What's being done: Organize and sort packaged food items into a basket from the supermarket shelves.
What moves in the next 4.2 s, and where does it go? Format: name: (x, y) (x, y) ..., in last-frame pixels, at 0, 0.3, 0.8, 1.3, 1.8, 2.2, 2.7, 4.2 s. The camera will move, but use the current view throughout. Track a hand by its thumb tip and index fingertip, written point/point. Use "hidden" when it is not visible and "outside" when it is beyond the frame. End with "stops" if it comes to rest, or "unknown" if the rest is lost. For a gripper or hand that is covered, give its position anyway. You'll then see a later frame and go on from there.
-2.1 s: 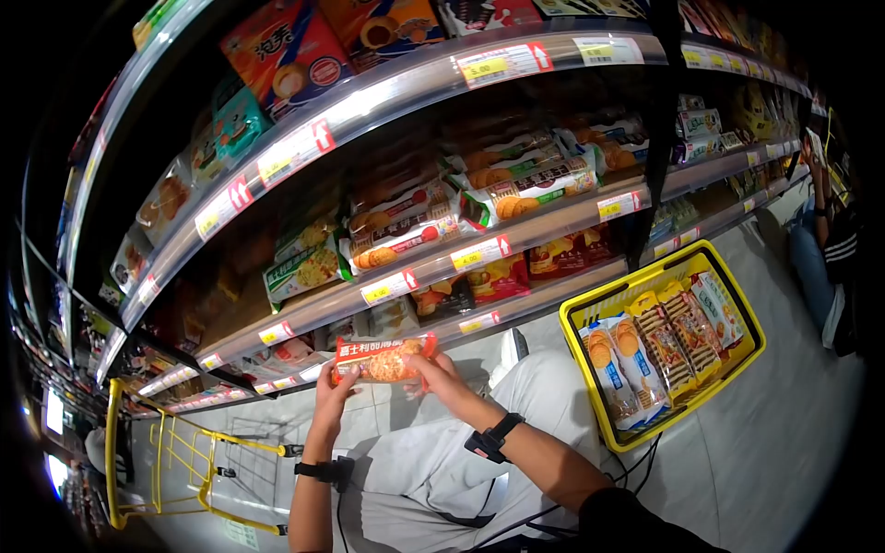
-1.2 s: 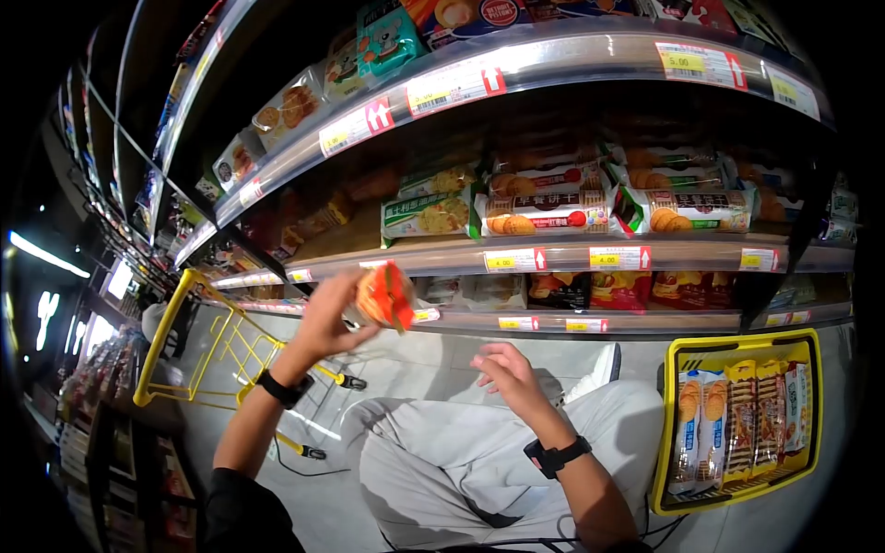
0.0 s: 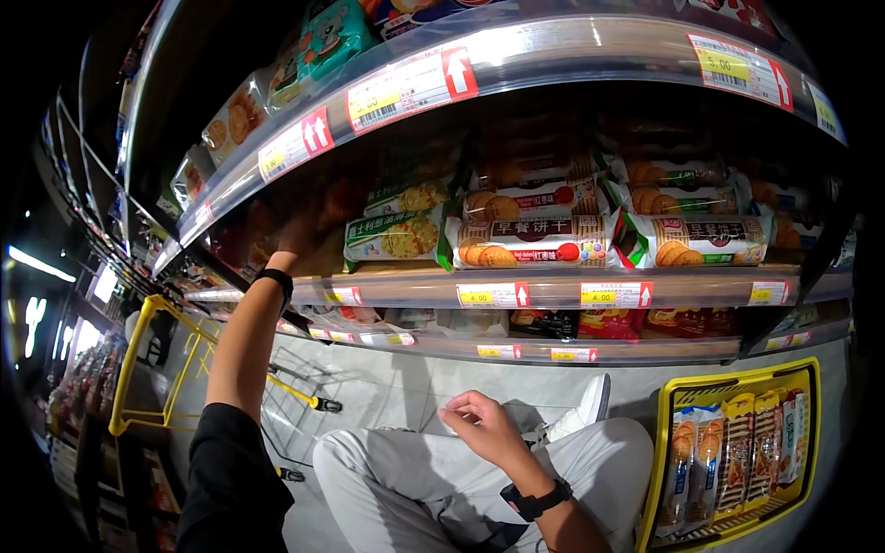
left hand: (334, 221)/(323, 177) (330, 226)/(326, 194) (324, 238)/(337, 207) (341, 225)/(336, 208) (340, 220)/(331, 197) (342, 221)/(331, 198) (344, 218)/(329, 194) (349, 215)/(329, 196)

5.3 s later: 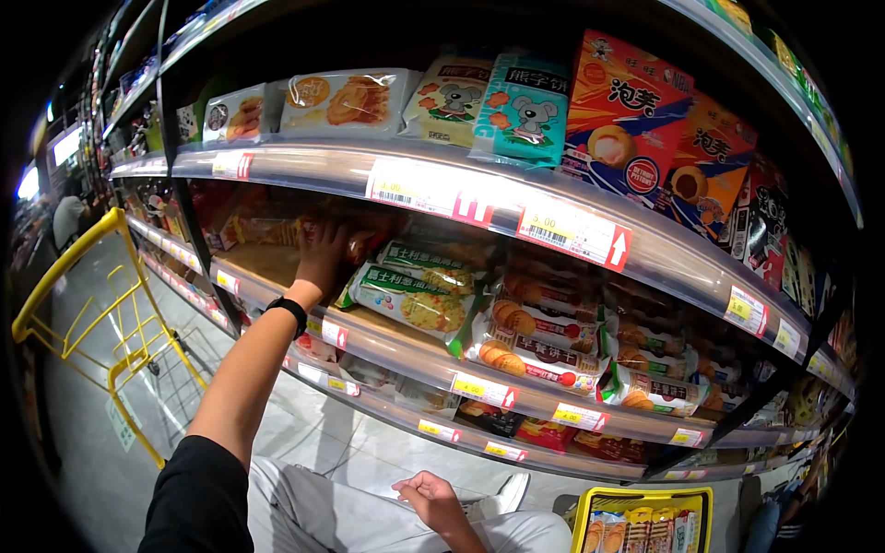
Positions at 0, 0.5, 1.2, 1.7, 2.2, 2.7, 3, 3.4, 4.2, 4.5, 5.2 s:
red biscuit pack: (353, 239) (351, 240) (350, 238) (349, 238) (329, 241) stops
left hand: (346, 251)/(345, 225) (347, 251)/(343, 224) (345, 251)/(345, 221) (345, 253)/(344, 223) (342, 252)/(337, 232) (405, 520)/(416, 481) (436, 532)/(446, 485) (466, 527)/(483, 475) (496, 521)/(492, 459) (498, 515)/(498, 462) (335, 502)/(326, 469)
right hand: (399, 484)/(402, 488) (399, 487)/(402, 489) (398, 483)/(402, 488) (397, 483)/(402, 487) (411, 476)/(428, 454) (394, 546)/(418, 458) (410, 550)/(434, 459) (467, 551)/(481, 449) (517, 535)/(490, 445) (519, 529)/(496, 444) (495, 466)/(487, 471)

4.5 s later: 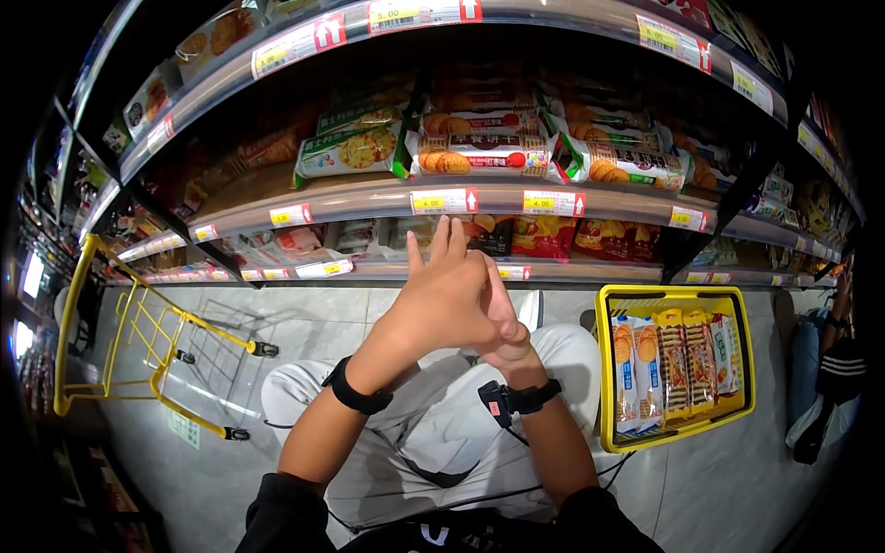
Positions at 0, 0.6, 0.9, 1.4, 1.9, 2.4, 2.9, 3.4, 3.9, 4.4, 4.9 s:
white and blue biscuit pack: (649, 372) (649, 372) (649, 372) (649, 372) (649, 372) (646, 397) (645, 399) (645, 393) (638, 380) (659, 384) (448, 459)
left hand: (491, 321)/(474, 264) (342, 365)/(327, 336) (314, 406)/(303, 384) (313, 411)/(308, 387) (317, 412)/(311, 389) (320, 411)/(311, 388) (320, 411)/(311, 388) (321, 407)/(313, 384) (321, 408)/(312, 385) (311, 426)/(308, 401) (393, 482)/(378, 423)
right hand: (504, 322)/(465, 245) (476, 271)/(470, 280) (472, 269)/(472, 280) (618, 340)/(633, 322) (617, 372)/(636, 351) (616, 370)/(622, 317) (617, 361)/(626, 332) (618, 359)/(621, 319) (638, 352)/(654, 327) (656, 390)/(703, 357) (432, 495)/(520, 419)

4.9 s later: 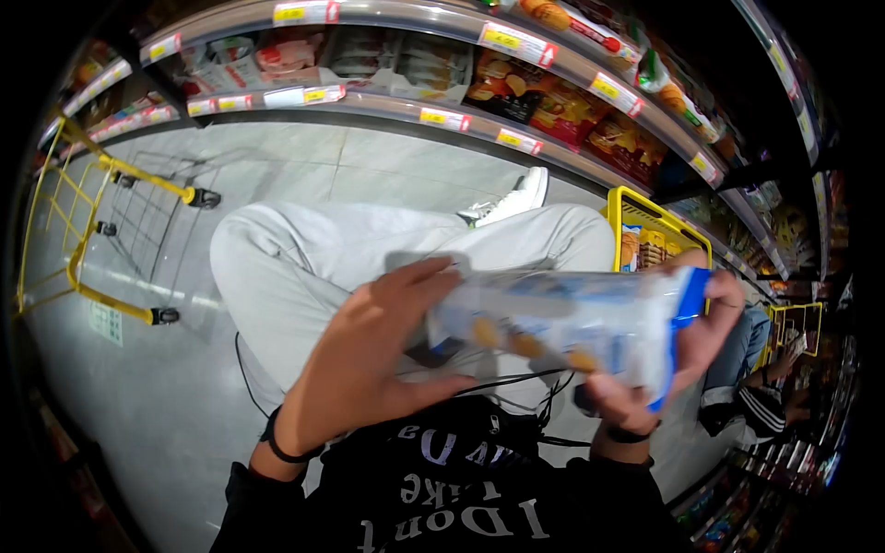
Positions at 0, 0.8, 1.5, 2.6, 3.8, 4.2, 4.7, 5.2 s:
white and blue biscuit pack: (567, 325) (324, 278) (512, 238) hidden hidden hidden hidden hidden
white and blue biscuit pack: (631, 252) (631, 252) (631, 252) (631, 252) (652, 275) (600, 240) (451, 285) (728, 108)
left hand: (454, 364)/(449, 275) (394, 354)/(371, 278) (381, 347)/(356, 258) (226, 252)/(228, 257) (334, 316)/(334, 323) (479, 354)/(467, 275) (445, 329)/(420, 260) (283, 272)/(283, 248)
right hand: (584, 371)/(705, 277) (403, 367)/(409, 275) (530, 275)/(516, 203) (710, 79)/(719, 58) (647, 268)/(642, 268) (577, 286)/(608, 231) (491, 307)/(494, 232) (739, 136)/(752, 98)

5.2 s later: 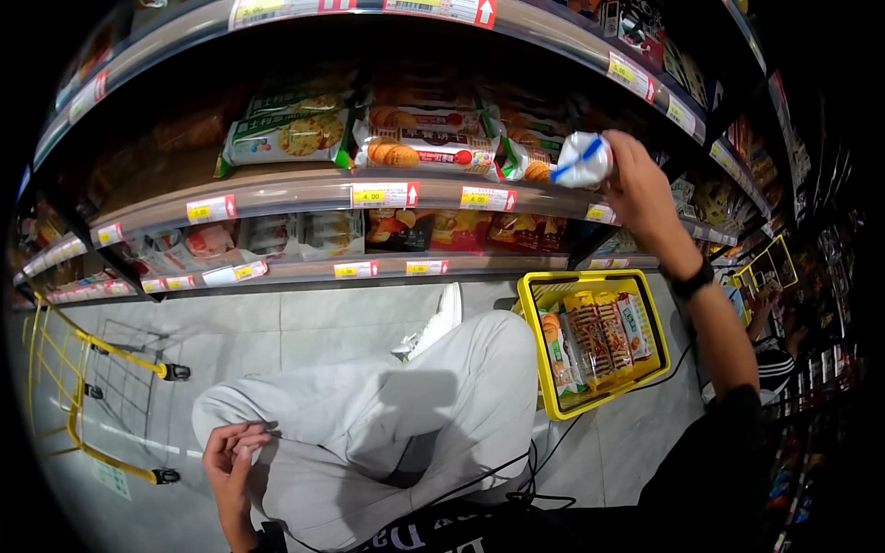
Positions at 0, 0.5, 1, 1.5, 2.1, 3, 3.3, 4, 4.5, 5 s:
yellow sandwich biscuit pack: (589, 339) (589, 339) (589, 339) (586, 327) (503, 305) (246, 426) (269, 420) (115, 272) (122, 168) (133, 162)
left hand: (253, 444)/(248, 424) (225, 429)/(225, 418) (220, 432)/(223, 416) (229, 442)/(229, 421) (310, 456)/(293, 413) (219, 447)/(199, 420) (245, 454)/(184, 408) (117, 300)/(93, 252) (110, 187)/(106, 149) (123, 180)/(119, 159)
right hand: (610, 177)/(608, 132) (595, 132)/(599, 103) (600, 278)/(605, 255) (579, 342)/(594, 321) (524, 341)/(533, 283) (323, 420)/(295, 374) (330, 427)/(301, 390) (435, 394)/(429, 347) (477, 392)/(474, 365) (479, 389)/(475, 367)

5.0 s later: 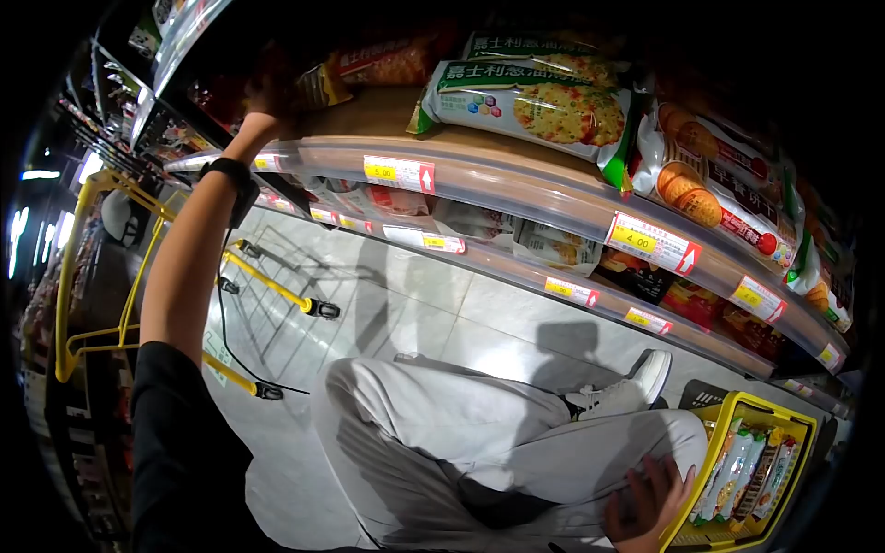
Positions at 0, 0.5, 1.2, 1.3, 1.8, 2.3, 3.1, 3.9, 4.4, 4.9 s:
yellow sandwich biscuit pack: (301, 90) (304, 93) (294, 96) (293, 97) (285, 99) (285, 99) (285, 99) (285, 99) (285, 99) hidden
yellow sandwich biscuit pack: (759, 477) (759, 477) (759, 477) (759, 477) (772, 471) (755, 513) outside (488, 511) (433, 479) (266, 117)
left hand: (292, 106)/(287, 83) (296, 97)/(289, 77) (277, 115)/(262, 107) (282, 161)/(280, 151) (337, 445)/(330, 407) (420, 539)/(413, 504) outside/(516, 531) (456, 516)/(475, 482) (420, 469)/(442, 461) (259, 145)/(231, 106)
right hand: (620, 500)/(634, 478) (620, 498)/(632, 479) (669, 512)/(693, 490) (721, 503)/(744, 482) (746, 492)/(750, 499) outside/(753, 552) outside (544, 523)/(546, 491) (488, 516)/(500, 495) (628, 499)/(653, 482)

